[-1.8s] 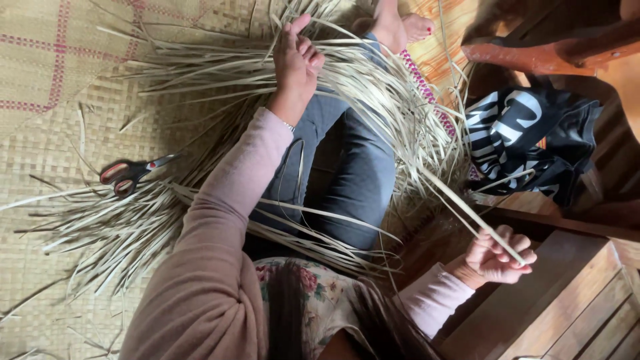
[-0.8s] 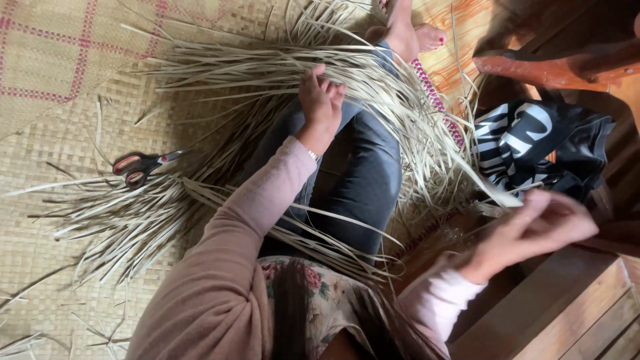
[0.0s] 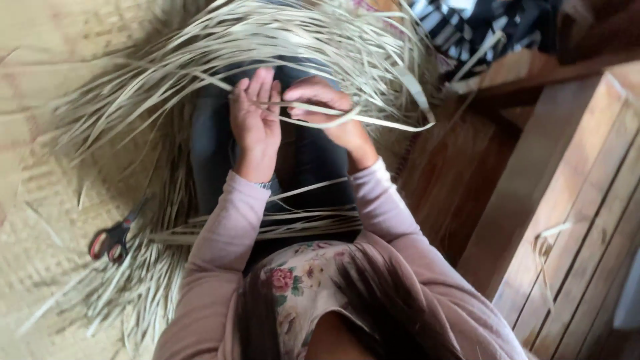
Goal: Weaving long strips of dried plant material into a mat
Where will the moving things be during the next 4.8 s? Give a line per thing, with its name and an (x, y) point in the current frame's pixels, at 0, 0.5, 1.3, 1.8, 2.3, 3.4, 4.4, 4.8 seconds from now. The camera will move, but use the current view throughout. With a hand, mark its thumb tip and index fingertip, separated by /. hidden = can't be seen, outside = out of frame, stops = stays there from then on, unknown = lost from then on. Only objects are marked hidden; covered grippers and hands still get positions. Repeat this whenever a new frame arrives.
long dried plant strip: (320, 110) (306, 109) (312, 126) (314, 134) (299, 133) (329, 127) (320, 131) (304, 138)
left hand: (235, 88)/(242, 81) (225, 76)/(234, 86) (257, 87)/(267, 75) (244, 89)/(261, 81) (248, 96)/(262, 98) (133, 179)/(148, 191) (190, 190)/(186, 186) (170, 184)/(165, 178)
right hand: (298, 111)/(290, 88) (319, 111)/(316, 111) (293, 113)/(297, 108) (282, 135)/(277, 127) (334, 93)/(320, 108) (456, 66)/(444, 57) (463, 72)/(450, 60) (448, 73)/(427, 90)

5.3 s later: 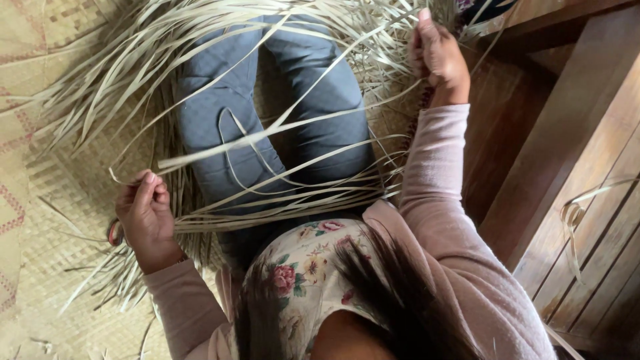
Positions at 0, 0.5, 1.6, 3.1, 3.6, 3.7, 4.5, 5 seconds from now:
long dried plant strip: (272, 130) (251, 122) (256, 87) (228, 123) (178, 119) (185, 119) (217, 112) (244, 99)
left hand: (150, 179)/(145, 174) (163, 157)/(164, 150) (132, 152)/(136, 143) (101, 170)/(87, 170) (52, 171)/(45, 169) (56, 173)/(50, 166) (163, 142)/(140, 115) (203, 132)/(189, 116)
right hand: (429, 9)/(420, 42) (391, 14)/(376, 26) (352, 16)/(353, 22) (342, 35)/(321, 14) (366, 41)/(365, 40) (365, 49)/(363, 46) (169, 139)/(151, 104) (189, 112)/(181, 111)

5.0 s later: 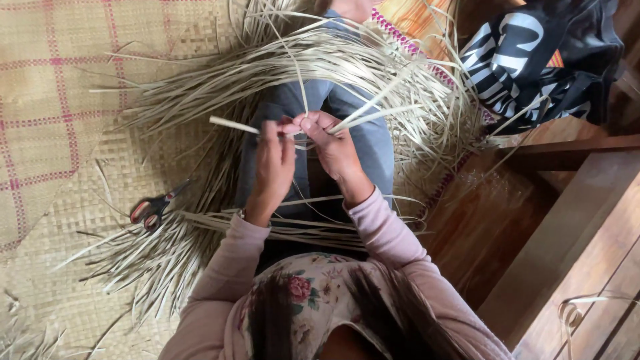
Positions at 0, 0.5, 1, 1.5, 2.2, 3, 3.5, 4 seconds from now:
long dried plant strip: (338, 127) (327, 155) (319, 134) (350, 143) (369, 156) (333, 184) (298, 175) hidden
small bunch of split plant strips: (298, 232) (298, 232) (298, 232) (298, 232) (298, 232) (298, 232) (298, 232) (251, 210)
left hand: (291, 140)/(286, 124) (292, 151)/(294, 136) (290, 176)/(295, 162) (246, 184)/(236, 178) (176, 181)/(190, 182) (174, 174)/(175, 169) (254, 130)/(253, 125) (170, 186)/(170, 177)
right hand: (299, 121)/(291, 118) (347, 106)/(318, 102) (302, 134)/(291, 125) (457, 101)/(447, 97) (519, 134)/(504, 129) (515, 174)/(495, 173) (343, 156)/(346, 139) (292, 216)/(292, 205)

